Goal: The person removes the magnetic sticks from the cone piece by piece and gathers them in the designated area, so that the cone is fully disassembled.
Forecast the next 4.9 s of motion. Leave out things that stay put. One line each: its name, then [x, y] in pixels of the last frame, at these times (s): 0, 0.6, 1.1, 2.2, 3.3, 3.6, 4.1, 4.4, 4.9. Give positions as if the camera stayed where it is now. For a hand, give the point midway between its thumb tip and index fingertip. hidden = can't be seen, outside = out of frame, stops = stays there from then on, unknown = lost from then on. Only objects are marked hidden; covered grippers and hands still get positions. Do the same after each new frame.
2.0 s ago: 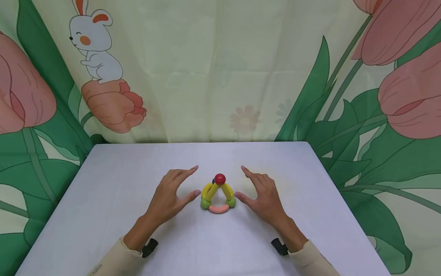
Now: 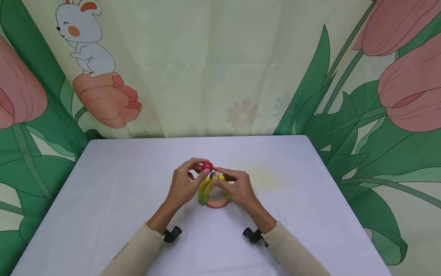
red magnetic ball: [207, 166] [169, 160] [147, 159] stops
straight yellow magnetic stick: [208, 188] [208, 188] [208, 188] [208, 188] [208, 188] [208, 188] [210, 186] [205, 186] [193, 188]
left hand: [210, 167] [171, 159] [148, 160] [142, 161] [196, 173] [212, 183] [214, 181] [209, 180] [189, 184]

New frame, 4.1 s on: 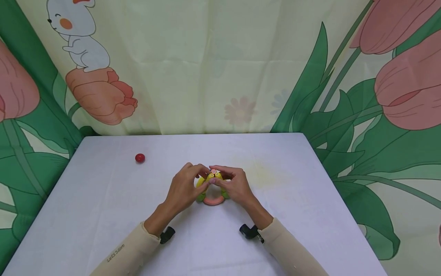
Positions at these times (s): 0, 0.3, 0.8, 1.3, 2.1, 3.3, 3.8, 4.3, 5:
straight yellow magnetic stick: [207, 184] [202, 184] [190, 186] [186, 189] [186, 195] hidden [190, 194] stops
straight yellow magnetic stick: [219, 178] [220, 177] [222, 177] [222, 177] [224, 177] [222, 177] [225, 176] [230, 178] [232, 179]
straight pink magnetic stick: [214, 172] [214, 172] [214, 172] [214, 172] [215, 172] [214, 172] [212, 173] [213, 178] [215, 187]
left hand: [211, 179] [206, 178] [186, 182] [176, 188] [174, 197] [215, 173] [214, 174] [214, 179] [217, 194]
right hand: [212, 174] [212, 174] [212, 175] [212, 174] [212, 174] [212, 174] [215, 175] [221, 176] [223, 179]

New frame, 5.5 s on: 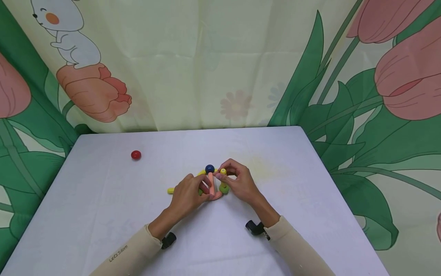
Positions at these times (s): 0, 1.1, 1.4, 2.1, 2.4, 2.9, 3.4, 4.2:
straight yellow magnetic stick: [173, 191] [173, 191] [173, 191] [173, 191] [173, 191] [173, 191] [180, 195] [179, 199]
straight yellow magnetic stick: [224, 176] [234, 181] [238, 184] [238, 188] stops
left hand: [213, 193] [212, 195] [212, 195] [212, 195] [212, 194] [195, 189] [189, 193] [187, 199]
right hand: [219, 175] [241, 177] [248, 183] [248, 189] [243, 186] [226, 185] [205, 190] [199, 192]

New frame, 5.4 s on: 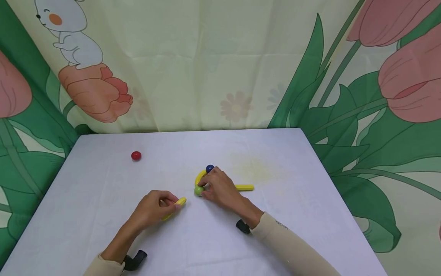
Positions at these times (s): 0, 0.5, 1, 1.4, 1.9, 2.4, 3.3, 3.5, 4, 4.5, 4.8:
straight yellow magnetic stick: [174, 209] [142, 200] [115, 199] stops
straight pink magnetic stick: [211, 187] [211, 187] [211, 187] [211, 187] [211, 187] [211, 187] [212, 183] [209, 181] [201, 178] [198, 182] [196, 180]
left hand: [179, 207] [147, 202] [121, 200] [120, 201] [149, 189] [195, 194] [216, 193] [209, 188] [194, 183] [193, 189] [188, 188]
right hand: [202, 191] [202, 191] [202, 191] [202, 191] [202, 186] [211, 173] [213, 167] stops

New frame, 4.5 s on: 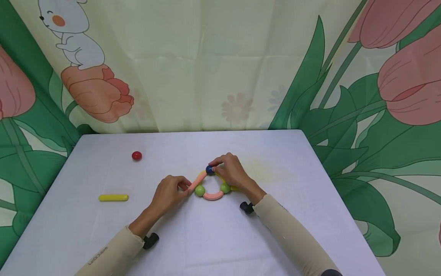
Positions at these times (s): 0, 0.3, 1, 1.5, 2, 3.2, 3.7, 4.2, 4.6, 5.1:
straight pink magnetic stick: [197, 182] [195, 180] [161, 184] [133, 195] [112, 206] stops
left hand: [192, 189] [187, 187] [152, 187] [123, 200] [100, 207] [130, 191] [182, 190] [213, 187] [225, 186] [229, 189]
right hand: [213, 168] [213, 168] [212, 169] [212, 168] [212, 168] [212, 168] [221, 172] [239, 180] [248, 186] [249, 188]

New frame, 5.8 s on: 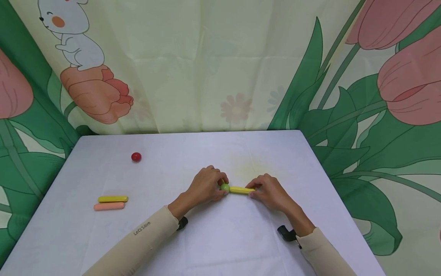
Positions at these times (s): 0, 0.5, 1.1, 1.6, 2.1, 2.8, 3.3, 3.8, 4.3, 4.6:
straight yellow magnetic stick: [243, 190] [250, 183] [268, 183] [278, 182] stops
left hand: [229, 189] [228, 189] [228, 188] [228, 188] [228, 188] [214, 185] [203, 191] [207, 193] [213, 193] [213, 194]
right hand: [251, 192] [258, 185] [277, 184] [287, 183] [288, 181] [264, 179] [236, 187] [225, 191] [218, 195] [217, 195]

